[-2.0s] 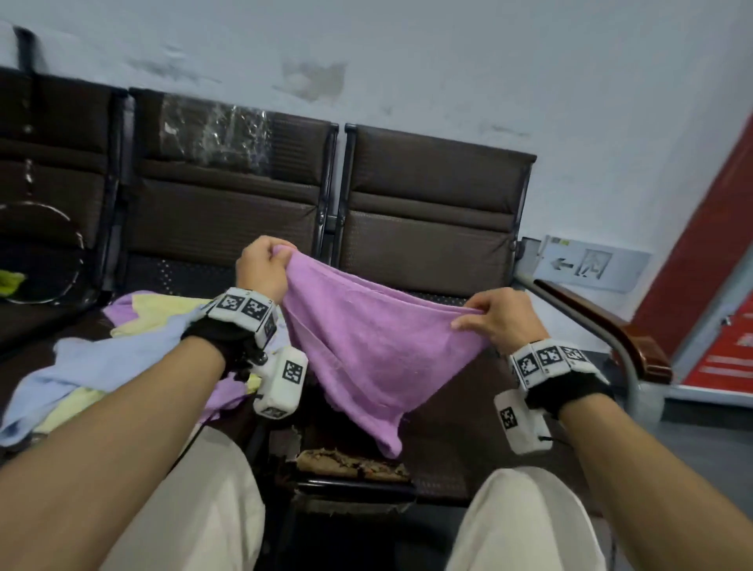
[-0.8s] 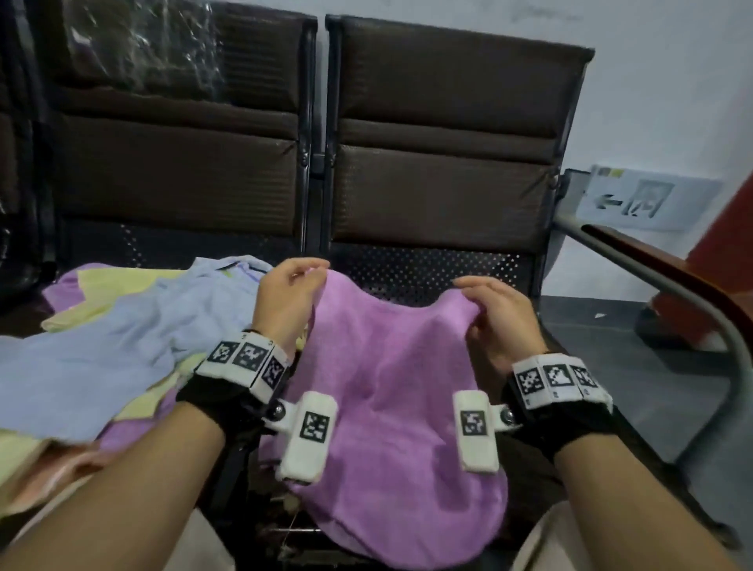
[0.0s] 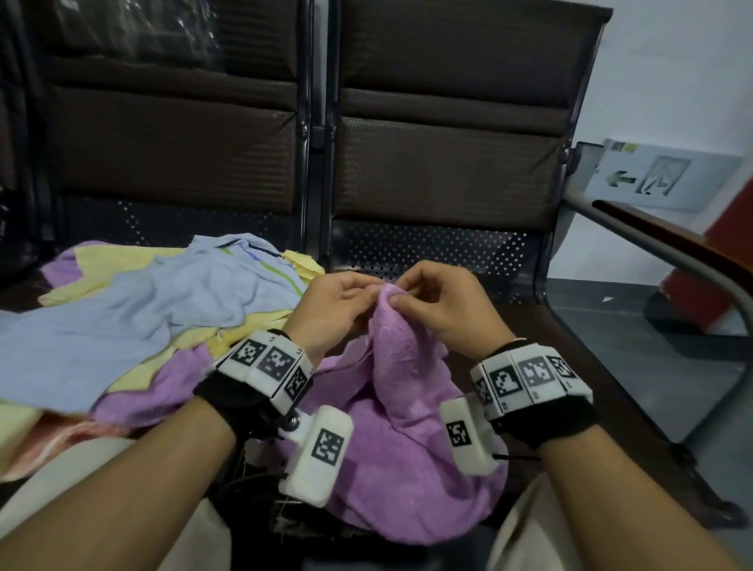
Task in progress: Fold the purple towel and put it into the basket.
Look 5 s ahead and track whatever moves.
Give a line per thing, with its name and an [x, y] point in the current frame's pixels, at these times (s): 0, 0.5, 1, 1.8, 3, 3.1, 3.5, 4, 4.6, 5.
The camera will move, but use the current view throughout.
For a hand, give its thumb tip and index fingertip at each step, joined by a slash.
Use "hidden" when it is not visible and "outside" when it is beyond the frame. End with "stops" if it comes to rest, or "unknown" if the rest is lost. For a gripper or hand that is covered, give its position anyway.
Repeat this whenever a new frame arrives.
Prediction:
purple towel: [402, 430] [395, 434] [385, 429] [378, 428] [411, 271] [410, 357] [403, 439] [398, 382] [396, 379] [402, 408]
left hand: [381, 290]/[391, 289] [376, 294]/[389, 289] [325, 274]/[346, 282] [342, 299]/[338, 299] [362, 204]/[374, 204] [360, 306]/[369, 304] [361, 380]/[366, 378] [367, 314]/[367, 303] [384, 427]/[378, 393] [355, 407]/[352, 413]
right hand: [386, 299]/[393, 293] [376, 305]/[402, 291] [374, 334]/[398, 344] [440, 316]/[439, 311] [488, 229]/[488, 231] [473, 324]/[472, 323] [452, 406]/[457, 400] [441, 369]/[454, 346] [433, 425]/[418, 403] [438, 465]/[432, 422]

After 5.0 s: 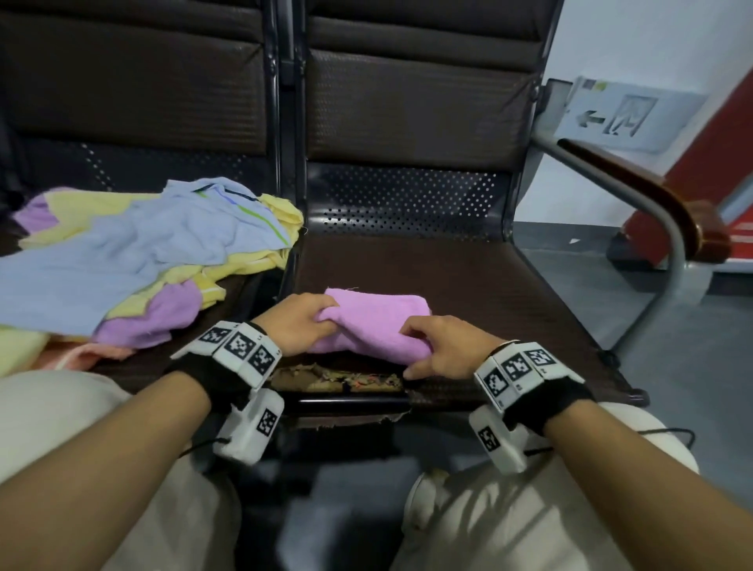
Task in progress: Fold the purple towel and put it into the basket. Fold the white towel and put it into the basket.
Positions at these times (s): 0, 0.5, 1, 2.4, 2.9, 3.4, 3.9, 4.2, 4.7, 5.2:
purple towel: [373, 324] [368, 319] [365, 303] outside outside hidden hidden hidden hidden hidden
white towel with stripes: [141, 250] [141, 250] [141, 250] [141, 250] [141, 250] [141, 250] [141, 250] [141, 250] [93, 272] [358, 258]
left hand: [333, 325]/[330, 330] [334, 297]/[329, 297] [346, 292]/[335, 271] outside [660, 551]/[664, 548] [489, 226]/[489, 218] [214, 239]/[220, 233] [179, 277]/[166, 256] [211, 235]/[193, 245] [283, 224]/[269, 236]
right hand: [404, 368]/[400, 336] [397, 302]/[414, 299] [377, 272]/[394, 264] outside outside/[668, 565] [541, 226]/[533, 228] [259, 228]/[257, 230] [215, 259]/[213, 250] [228, 232]/[230, 241] [425, 148]/[417, 162]

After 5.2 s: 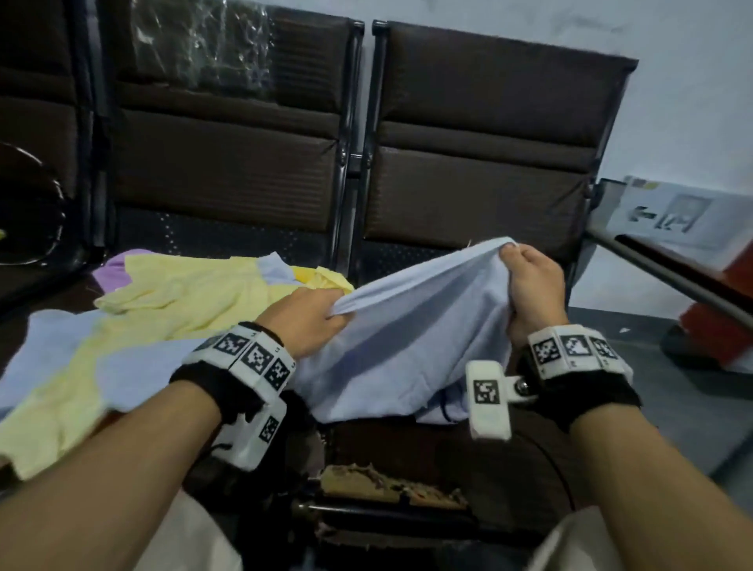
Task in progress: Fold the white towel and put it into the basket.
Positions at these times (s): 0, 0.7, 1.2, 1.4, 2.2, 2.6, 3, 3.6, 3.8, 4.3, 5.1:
white towel with stripes: [412, 341] [408, 394] [433, 384] [441, 382] [437, 356] [408, 372] [402, 379] [403, 385] [394, 398] [405, 400] [413, 413]
left hand: [353, 311]/[340, 323] [396, 327]/[390, 338] [434, 404]/[435, 387] [437, 408]/[430, 393] [416, 281]/[435, 280] [402, 300]/[409, 286] [379, 306]/[404, 292] [325, 302]/[354, 299] [299, 302]/[333, 298] [315, 305]/[336, 320] [286, 336]/[317, 338]
right hand: [503, 247]/[497, 261] [459, 366]/[463, 357] [475, 372]/[469, 372] [479, 353]/[469, 354] [457, 258]/[446, 267] [419, 287]/[409, 281] [421, 329]/[436, 341] [433, 378]/[465, 392] [456, 446]/[479, 449] [509, 378]/[500, 367] [517, 379]/[532, 381]

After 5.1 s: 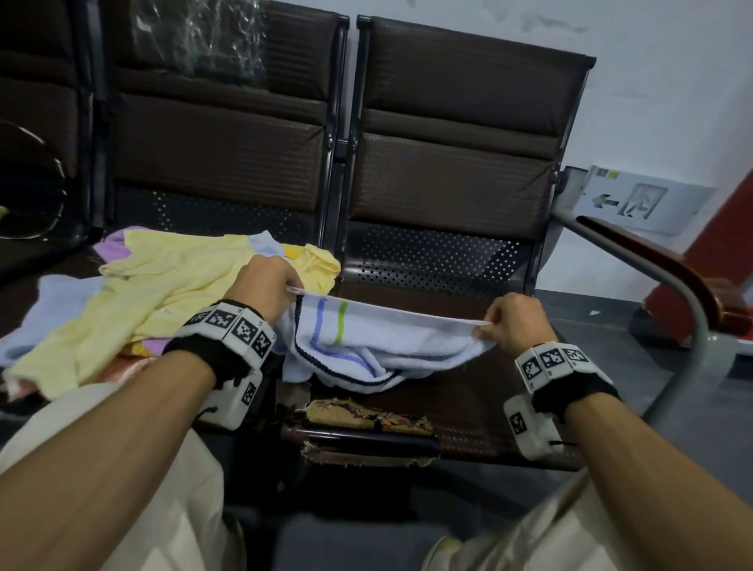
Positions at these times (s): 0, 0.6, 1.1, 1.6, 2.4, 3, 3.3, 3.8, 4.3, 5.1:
white towel with stripes: [382, 341] [414, 256] [419, 289] [406, 323] [398, 334] [397, 339] [398, 333] [400, 333] [413, 313] [415, 189]
left hand: [276, 287]/[303, 290] [304, 150]/[303, 160] [314, 172]/[313, 187] [347, 221]/[354, 224] [379, 263]/[384, 264] [397, 273]/[407, 273] [385, 269]/[403, 269] [359, 252]/[371, 258] [386, 249]/[387, 244] [383, 113]/[387, 118]
right hand: [477, 329]/[488, 328] [561, 174]/[556, 184] [549, 202]/[556, 226] [467, 252]/[456, 243] [398, 276]/[403, 283] [395, 279]/[401, 282] [396, 279]/[406, 291] [423, 301]/[420, 269] [451, 247]/[466, 250] [468, 126]/[470, 142]

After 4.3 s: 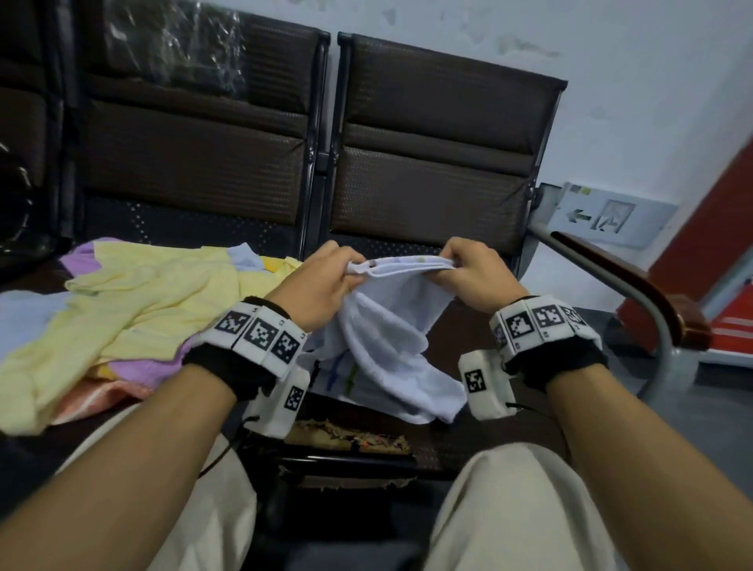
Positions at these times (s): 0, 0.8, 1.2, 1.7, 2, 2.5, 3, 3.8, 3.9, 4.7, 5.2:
white towel with stripes: [388, 336] [394, 183] [391, 374] [380, 378] [380, 377] [383, 367] [383, 381] [370, 360] [374, 340] outside outside
left hand: [361, 273]/[362, 267] [358, 142]/[362, 146] [354, 337]/[353, 346] [340, 337]/[348, 326] [337, 351]/[341, 326] [378, 422]/[369, 391] [352, 369]/[348, 377] [370, 350]/[353, 325] [394, 338]/[368, 284] [695, 432]/[679, 415] outside
right hand: [425, 271]/[439, 274] [441, 155]/[443, 170] [420, 340]/[426, 349] [424, 371]/[424, 359] [422, 382]/[426, 365] [410, 410]/[395, 401] [407, 412]/[413, 382] [390, 348]/[404, 351] [386, 333]/[400, 321] outside outside

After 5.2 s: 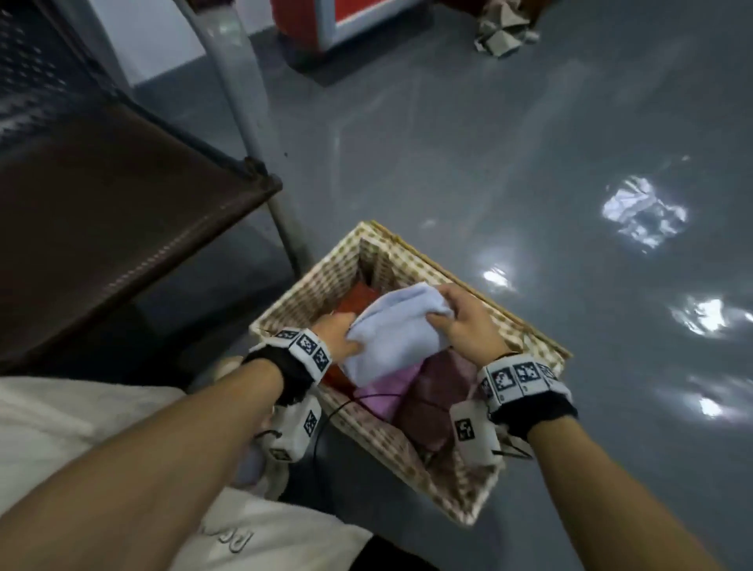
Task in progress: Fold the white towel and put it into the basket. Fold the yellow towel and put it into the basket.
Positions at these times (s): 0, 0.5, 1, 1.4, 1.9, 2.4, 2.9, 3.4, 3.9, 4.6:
white towel with stripes: [394, 332] [427, 399] [424, 425] hidden hidden hidden hidden hidden hidden hidden
left hand: [365, 346]/[353, 337] [384, 382]/[385, 384] [199, 221]/[211, 223] outside outside outside outside unknown
right hand: [430, 316]/[427, 300] [452, 358]/[451, 353] [293, 257]/[294, 257] outside outside outside outside outside outside outside

